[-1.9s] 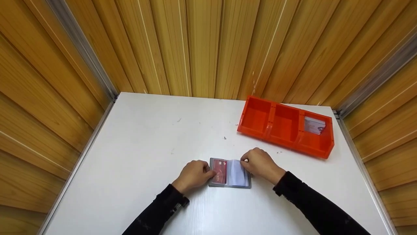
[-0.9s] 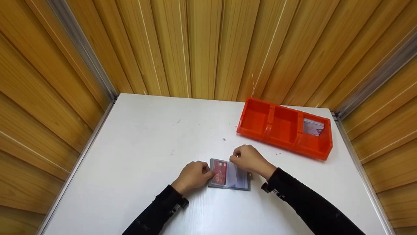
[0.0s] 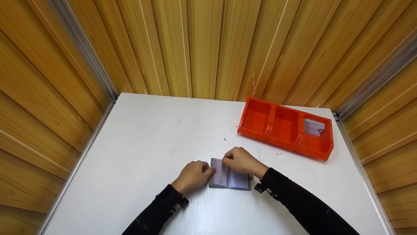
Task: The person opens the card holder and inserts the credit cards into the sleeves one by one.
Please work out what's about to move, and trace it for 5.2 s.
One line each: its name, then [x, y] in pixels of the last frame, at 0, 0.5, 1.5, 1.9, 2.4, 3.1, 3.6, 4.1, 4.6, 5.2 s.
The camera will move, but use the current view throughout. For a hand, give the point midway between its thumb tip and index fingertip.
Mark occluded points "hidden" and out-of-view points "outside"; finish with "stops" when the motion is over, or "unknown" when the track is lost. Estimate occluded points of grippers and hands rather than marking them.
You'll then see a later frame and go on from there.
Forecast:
silver credit card: [315, 128] [315, 128] [315, 128] [315, 128] [315, 128] [314, 128] [313, 127] [314, 125] [321, 118] [293, 113]
right hand: [228, 166] [235, 165] [263, 160] [291, 137] [321, 132] [327, 131] [327, 129] [329, 128] [338, 123] [308, 121]

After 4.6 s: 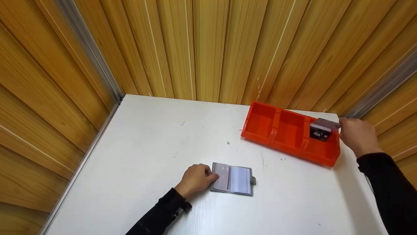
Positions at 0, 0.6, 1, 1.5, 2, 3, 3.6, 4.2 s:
silver credit card: [328, 124] [298, 119] [271, 133] [243, 159] [241, 171] [240, 175] [237, 175] [232, 175]
right hand: [345, 129] [314, 127] [286, 143] [258, 166] [256, 179] [256, 184] [251, 185] [246, 186]

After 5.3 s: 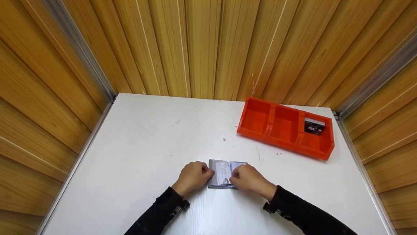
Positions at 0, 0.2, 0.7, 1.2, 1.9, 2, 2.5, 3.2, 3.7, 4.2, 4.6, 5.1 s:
right hand: [237, 184] [236, 184] [236, 183] [232, 184] [233, 179] [235, 175] [243, 165] [245, 168] [245, 168] [245, 168] [246, 168] [242, 165]

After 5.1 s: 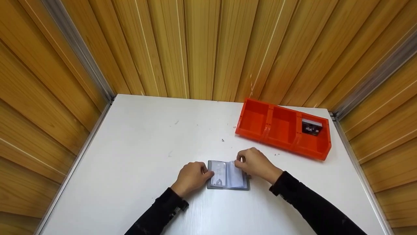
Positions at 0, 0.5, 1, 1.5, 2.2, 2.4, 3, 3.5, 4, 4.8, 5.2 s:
right hand: [241, 166] [230, 163] [219, 167] [230, 161] [250, 162] [263, 153] [313, 129] [323, 128] [324, 128] [327, 126] [331, 126]

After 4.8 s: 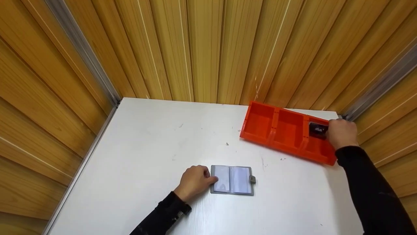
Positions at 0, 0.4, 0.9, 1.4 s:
black VIP card: [319, 129] [322, 126] [316, 118] [282, 125]
right hand: [336, 130] [340, 130] [333, 124] [298, 132]

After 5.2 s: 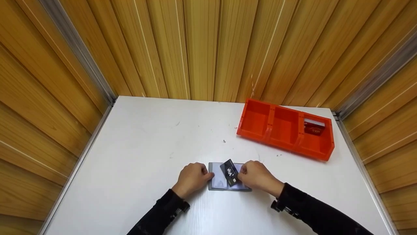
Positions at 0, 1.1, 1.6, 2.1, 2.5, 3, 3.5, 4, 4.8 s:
black VIP card: [231, 172] [224, 174] [223, 175] [220, 175] stops
right hand: [245, 180] [239, 183] [236, 184] [233, 186] [232, 186] [232, 185] [245, 173] [251, 177] [261, 178]

